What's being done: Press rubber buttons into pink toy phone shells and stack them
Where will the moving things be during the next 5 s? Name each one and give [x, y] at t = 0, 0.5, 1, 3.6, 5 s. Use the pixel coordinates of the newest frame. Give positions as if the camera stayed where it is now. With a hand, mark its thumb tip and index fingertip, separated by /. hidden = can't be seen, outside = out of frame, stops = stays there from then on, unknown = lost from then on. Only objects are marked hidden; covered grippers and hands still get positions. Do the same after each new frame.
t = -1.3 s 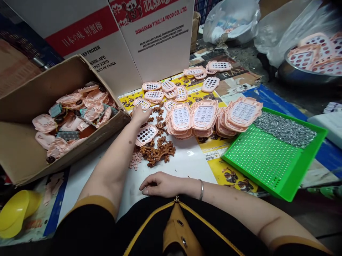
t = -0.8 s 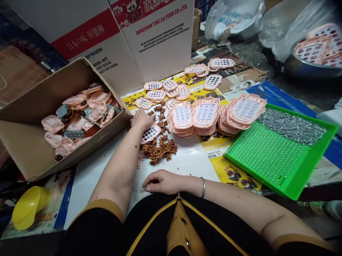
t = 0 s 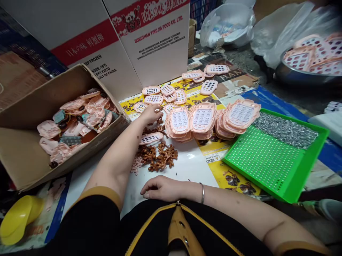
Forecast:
pink toy phone shell with keypad holes: [151, 138] [151, 138] [141, 163] [143, 129] [143, 129]
bunch of small brown buttons: [159, 114] [154, 134] [145, 136] stops
pink toy phone back shell: hidden hidden hidden [27, 158] [76, 181]
left hand: [161, 114]/[161, 110] [156, 135]/[157, 132] [139, 157]/[147, 148] [69, 170]/outside [72, 206]/[54, 166]
right hand: [144, 197]/[139, 195] [144, 198]/[140, 196] [145, 201]/[141, 199] [107, 153]/[91, 136] [78, 184]/[89, 174]

